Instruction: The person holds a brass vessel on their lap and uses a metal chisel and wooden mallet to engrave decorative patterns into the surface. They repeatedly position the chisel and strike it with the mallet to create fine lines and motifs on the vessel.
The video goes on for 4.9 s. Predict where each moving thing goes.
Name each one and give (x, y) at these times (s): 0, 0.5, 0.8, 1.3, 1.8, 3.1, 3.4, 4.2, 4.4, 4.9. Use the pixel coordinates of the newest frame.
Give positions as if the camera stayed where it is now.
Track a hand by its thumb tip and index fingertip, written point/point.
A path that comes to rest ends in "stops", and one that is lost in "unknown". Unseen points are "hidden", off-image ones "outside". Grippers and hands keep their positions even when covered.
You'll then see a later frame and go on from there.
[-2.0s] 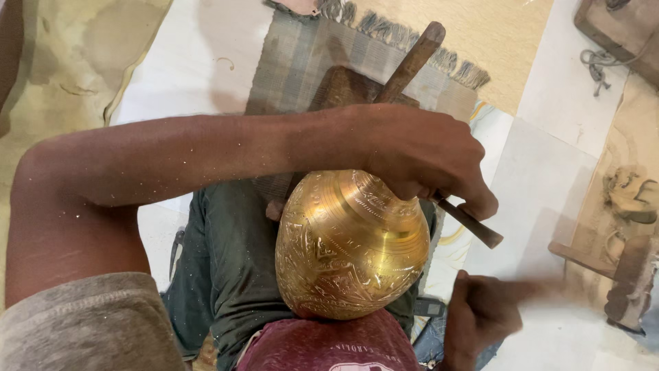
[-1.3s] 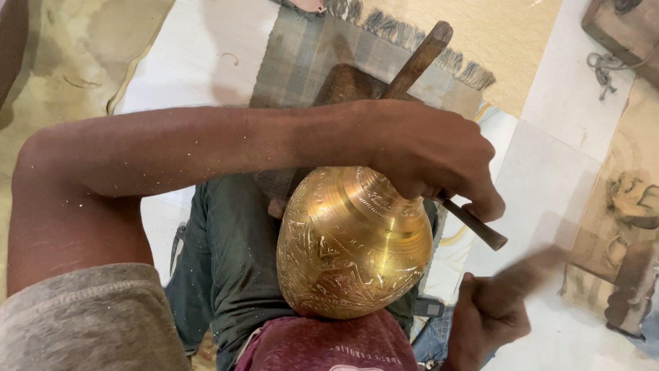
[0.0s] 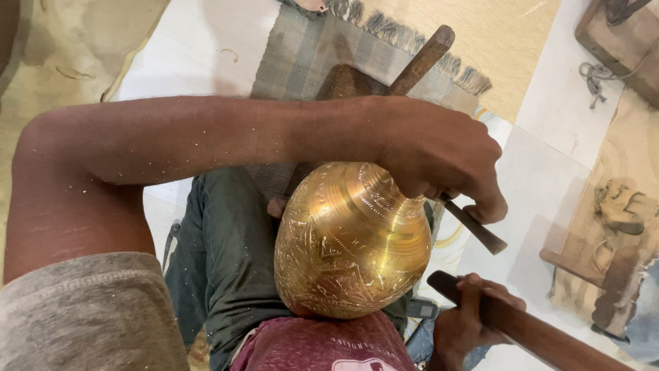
metal chisel: (471, 224) (471, 223) (473, 225) (473, 219) (474, 221) (489, 209) stops
flat wooden mallet: (530, 330) (530, 330) (536, 332) (510, 275) (500, 301) (581, 299) (591, 320) (547, 268) (551, 265) (600, 295)
left hand: (447, 194)/(461, 200) (451, 195)/(468, 203) (457, 194)/(469, 206) (447, 189)/(472, 206) (454, 190)/(473, 208) (457, 174)/(481, 194) (456, 174)/(479, 192) (460, 174)/(488, 195) stops
right hand: (476, 283)/(495, 297) (477, 280)/(499, 296) (473, 284)/(498, 293) (460, 273)/(467, 281) (471, 273)/(471, 283) (490, 267)/(494, 280) (514, 281)/(533, 292) (506, 277)/(522, 278) (510, 281)/(526, 276) (515, 281)/(551, 272)

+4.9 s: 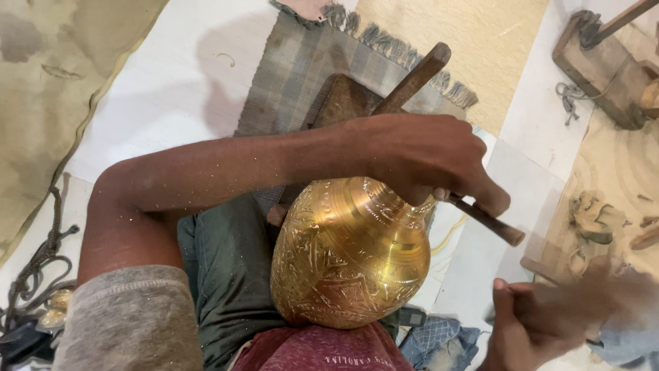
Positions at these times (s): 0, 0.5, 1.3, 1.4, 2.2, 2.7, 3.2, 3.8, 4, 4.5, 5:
metal chisel: (483, 217) (482, 220) (486, 222) (486, 221) (487, 221) (486, 224) (486, 227) (481, 229) stops
flat wooden mallet: (582, 302) (579, 323) (583, 328) (573, 314) (579, 323) (568, 331) (553, 329) (530, 290) (534, 331) (535, 331) (534, 324)
left hand: (455, 184)/(485, 208) (453, 180)/(482, 208) (462, 179)/(487, 209) (464, 180)/(488, 208) (468, 182)/(492, 212) (463, 181)/(494, 217) (470, 188)/(496, 219) (460, 188)/(486, 221) (472, 194)/(496, 225) (453, 185)/(484, 220) (466, 191)/(492, 225)
right hand: (503, 289)/(537, 279) (498, 285)/(512, 296) (484, 300)/(472, 318) (499, 291)/(490, 307) (506, 289)/(521, 296) (498, 279)/(495, 290) (504, 279)/(524, 291) (497, 291)/(506, 298) (509, 288)/(514, 298) (501, 284)/(504, 292) (510, 283)/(504, 294)

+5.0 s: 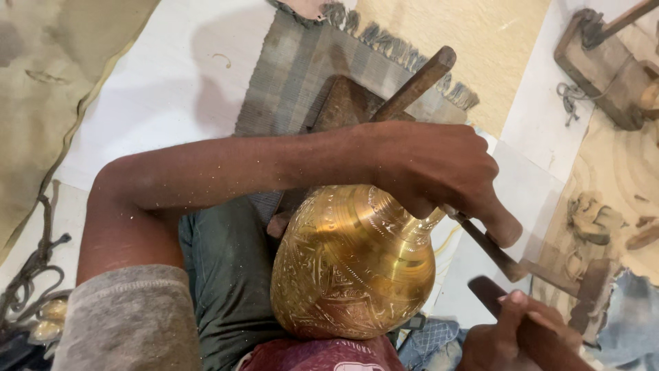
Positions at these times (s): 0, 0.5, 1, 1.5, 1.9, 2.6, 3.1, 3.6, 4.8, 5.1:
metal chisel: (486, 244) (405, 136) (315, 142) (415, 140) (402, 149) (393, 151) (393, 152) (392, 154) (386, 154) (385, 162)
flat wooden mallet: (535, 333) (521, 299) (418, 253) (411, 235) (420, 215) (499, 185) (511, 162) (482, 162) (494, 165) (475, 172)
left hand: (470, 200)/(497, 236) (450, 127)/(477, 127) (327, 168)/(323, 139) (398, 142)/(426, 121) (356, 165)/(409, 133) (354, 169)/(401, 135) (353, 171)/(398, 134) (352, 173)/(394, 138) (344, 172)/(388, 141) (351, 171)/(396, 148)
right hand: (512, 290)/(505, 301) (456, 275)/(467, 278) (381, 277)/(390, 264) (390, 266)/(421, 246) (410, 266)/(448, 232) (500, 248)/(560, 213) (481, 243)/(521, 206) (481, 228)/(522, 199) (488, 238)/(523, 191) (496, 240)/(547, 193)

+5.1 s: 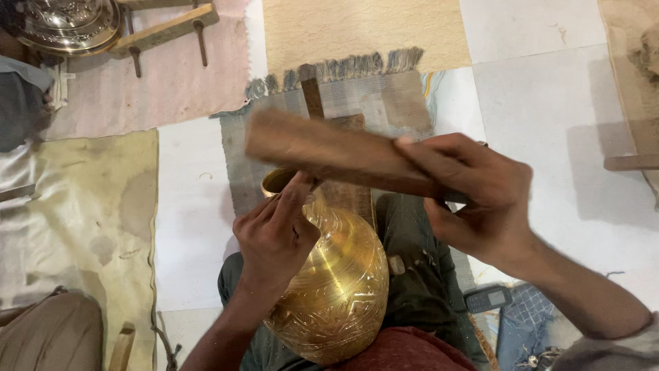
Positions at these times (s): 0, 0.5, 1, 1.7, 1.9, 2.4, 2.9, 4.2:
engraved brass vase: (326, 275) (327, 274) (329, 276) (329, 277) (332, 276) (333, 276) (338, 276) (339, 265)
metal chisel: (310, 187) (321, 176) (324, 179) (336, 175) (345, 173) (354, 162) (371, 157) (359, 162)
flat wooden mallet: (350, 158) (386, 136) (367, 158) (402, 156) (419, 156) (492, 144) (498, 149) (475, 154)
left hand: (292, 208)/(303, 173) (297, 207)/(309, 170) (312, 203)/(319, 171) (318, 192)/(333, 165) (322, 180)/(339, 164) (330, 174)/(345, 151) (343, 165)/(362, 151) (341, 168)/(352, 152)
right hand: (431, 195)/(416, 136) (427, 193)/(404, 146) (427, 197)/(411, 136) (468, 185)/(455, 135) (482, 192)/(472, 134) (503, 184)/(486, 133) (511, 180)/(508, 129) (520, 184)/(509, 131)

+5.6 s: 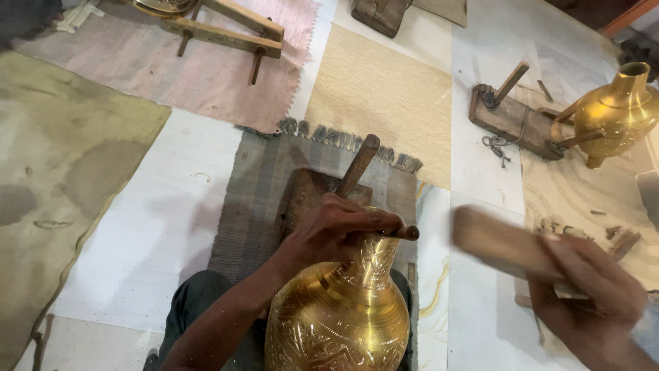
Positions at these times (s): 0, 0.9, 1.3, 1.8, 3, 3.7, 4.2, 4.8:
engraved brass vase: (341, 313) (342, 311) (343, 311) (344, 307) (344, 304) (327, 307) (313, 312) (309, 303)
metal chisel: (395, 232) (393, 224) (391, 220) (394, 222) (379, 209) (308, 180) (270, 206) (275, 199)
flat wooden mallet: (515, 250) (560, 219) (558, 227) (504, 225) (501, 204) (404, 364) (397, 322) (391, 324)
left hand: (375, 229)/(395, 216) (376, 225)/(392, 211) (375, 218)/(395, 209) (380, 211)/(400, 210) (378, 204)/(387, 205) (323, 193)/(326, 159) (286, 223)/(284, 178) (284, 214)/(288, 177)
right hand: (536, 284)/(531, 239) (560, 279)/(545, 228) (566, 271)/(541, 223) (560, 256)/(541, 196) (591, 242)/(559, 189) (360, 355)/(379, 314) (352, 356)/(356, 337) (345, 361)/(352, 345)

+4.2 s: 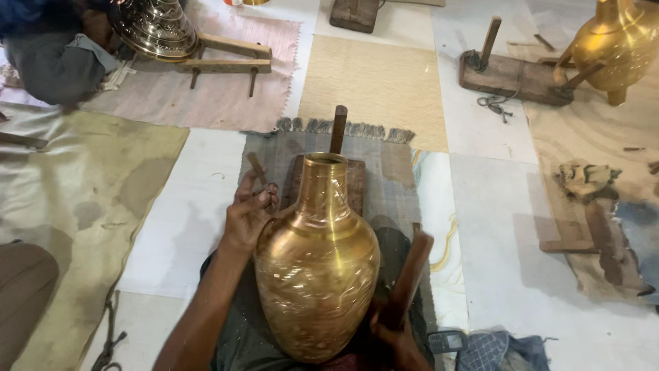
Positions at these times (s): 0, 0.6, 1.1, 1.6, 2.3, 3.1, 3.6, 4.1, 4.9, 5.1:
engraved brass vase: (317, 268) (317, 265) (314, 269) (314, 273) (332, 253) (332, 264) (330, 266) (334, 266) stops
metal chisel: (261, 175) (269, 175) (255, 182) (309, 170) (310, 185) hidden hidden hidden hidden hidden
flat wooden mallet: (407, 278) (405, 284) (396, 271) (392, 273) (372, 208) (343, 151) (366, 156) (323, 146) (305, 145) (330, 151)
left hand: (274, 186)/(270, 153) (278, 185)/(278, 156) (264, 197)/(260, 173) (322, 184)/(311, 157) (305, 195)/(316, 165) (302, 201)/(296, 181) (289, 201)/(288, 176) (302, 195)/(295, 172) (306, 193)/(302, 174) (301, 198)/(301, 178)
right hand: (367, 313)/(371, 297) (364, 321)/(371, 308) (369, 307)/(368, 298) (380, 307)/(392, 286) (395, 256)/(409, 212) (412, 193)/(402, 168) (402, 182)/(405, 155) (403, 189)/(393, 158) (393, 198)/(382, 171) (394, 191)/(381, 154)

